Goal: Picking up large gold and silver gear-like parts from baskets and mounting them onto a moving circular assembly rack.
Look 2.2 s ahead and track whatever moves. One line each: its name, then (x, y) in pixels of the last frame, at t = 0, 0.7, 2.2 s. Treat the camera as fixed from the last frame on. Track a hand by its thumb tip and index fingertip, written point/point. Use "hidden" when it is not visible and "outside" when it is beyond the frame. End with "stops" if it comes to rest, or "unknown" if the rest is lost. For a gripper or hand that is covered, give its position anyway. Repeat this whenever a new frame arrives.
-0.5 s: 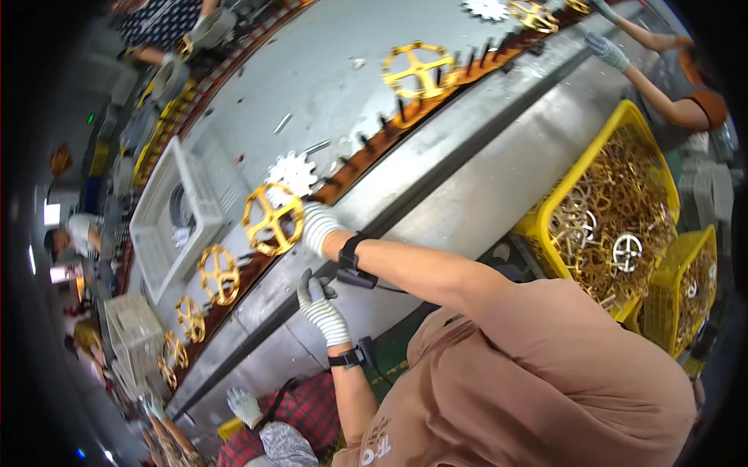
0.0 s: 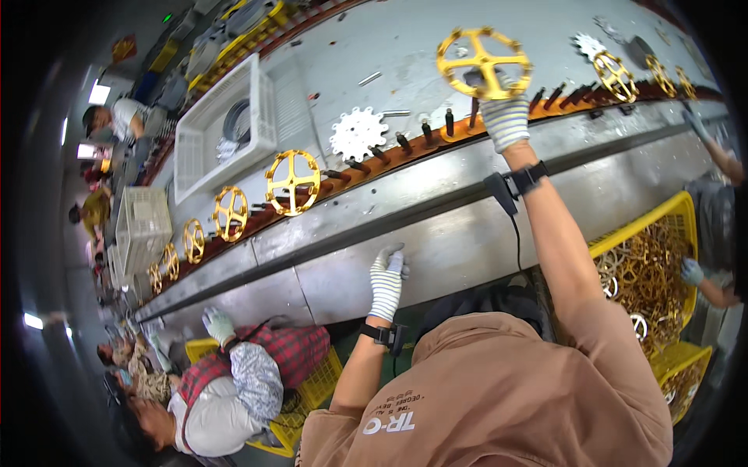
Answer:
gold four-spoke gear wheel: (484, 63) (314, 148) (252, 205)
left hand: (399, 254)/(402, 248) (378, 294)/(379, 287) (527, 178)/(533, 185)
right hand: (471, 97)/(466, 83) (323, 170)/(324, 160) (615, 263)/(621, 253)

